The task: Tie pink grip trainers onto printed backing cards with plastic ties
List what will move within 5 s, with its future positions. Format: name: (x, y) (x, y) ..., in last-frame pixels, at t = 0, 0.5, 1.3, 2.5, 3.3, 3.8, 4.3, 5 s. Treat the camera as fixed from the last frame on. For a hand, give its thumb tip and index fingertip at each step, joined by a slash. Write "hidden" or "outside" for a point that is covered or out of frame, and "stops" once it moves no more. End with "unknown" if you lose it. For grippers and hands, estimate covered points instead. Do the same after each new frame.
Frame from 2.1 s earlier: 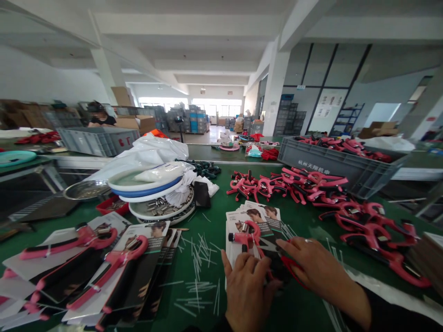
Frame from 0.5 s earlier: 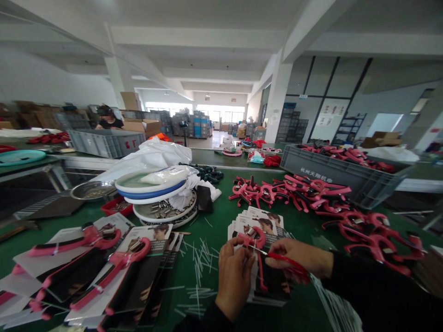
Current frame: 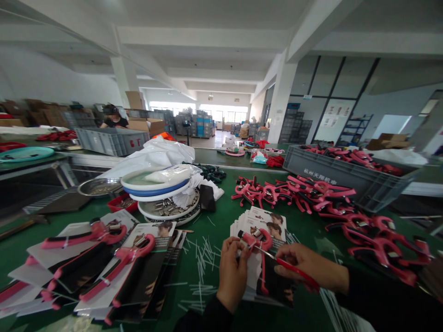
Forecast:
red-handled scissors: (287, 267) (275, 273) (279, 268) (276, 279) (274, 285) (274, 283) stops
pink grip trainer on printed card: (264, 255) (259, 257) (261, 258) (263, 264) (260, 264) stops
left hand: (240, 246)/(244, 250) (239, 262)/(240, 255) (248, 273)/(254, 276) (238, 262)/(237, 267) (236, 279)/(236, 280) (234, 275)/(234, 278) (231, 273)/(232, 276) (233, 275)/(235, 280)
right hand: (275, 271)/(281, 270) (281, 289)/(277, 278) (273, 278)/(273, 266) (267, 293)/(267, 281) (258, 289)/(262, 286) (260, 285)/(263, 286) stops

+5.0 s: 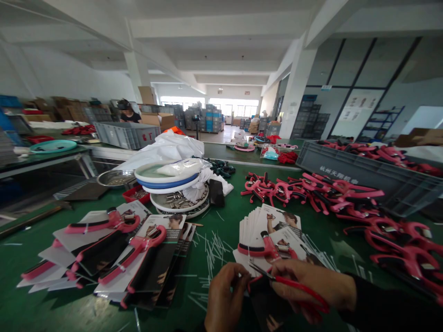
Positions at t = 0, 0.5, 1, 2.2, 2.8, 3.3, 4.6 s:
red-handled scissors: (287, 285) (287, 285) (288, 287) (277, 274) (277, 272) (291, 250) hidden
pink grip trainer on printed card: (271, 263) (271, 263) (271, 263) (270, 261) (270, 261) (271, 263) (79, 287)
left hand: (245, 274)/(246, 278) (246, 278)/(248, 283) (243, 274)/(246, 278) (243, 276)/(247, 282) (242, 272)/(245, 277) (221, 252)/(216, 249) (91, 258)/(80, 246)
right hand: (274, 286)/(274, 286) (274, 287)/(274, 288) (274, 287)/(277, 289) (261, 278)/(269, 282) (260, 275)/(272, 281) (275, 246)/(274, 249) unknown

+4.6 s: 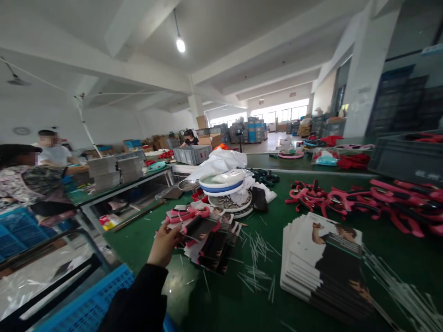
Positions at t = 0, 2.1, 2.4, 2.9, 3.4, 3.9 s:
left hand: (185, 226)/(179, 220) (273, 242)/(268, 234) unknown

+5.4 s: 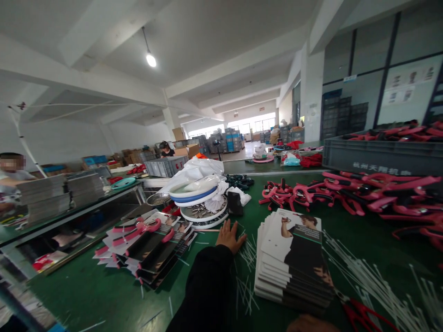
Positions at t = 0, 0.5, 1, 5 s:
pile of white plastic tie offcuts: (246, 272) (246, 272) (247, 280) (249, 253)
left hand: (246, 235)/(236, 222) (251, 239)/(249, 228) (244, 240)/(255, 251) (255, 253)/(250, 244)

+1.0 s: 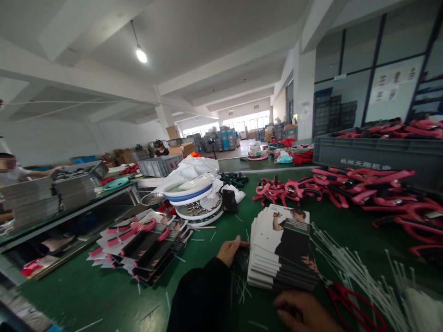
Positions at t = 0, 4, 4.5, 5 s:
pile of white plastic tie offcuts: (241, 272) (243, 247) (244, 248) (245, 255)
left hand: (237, 235)/(249, 244) (248, 247)/(243, 238) (243, 250)/(249, 242) (249, 241)/(253, 232)

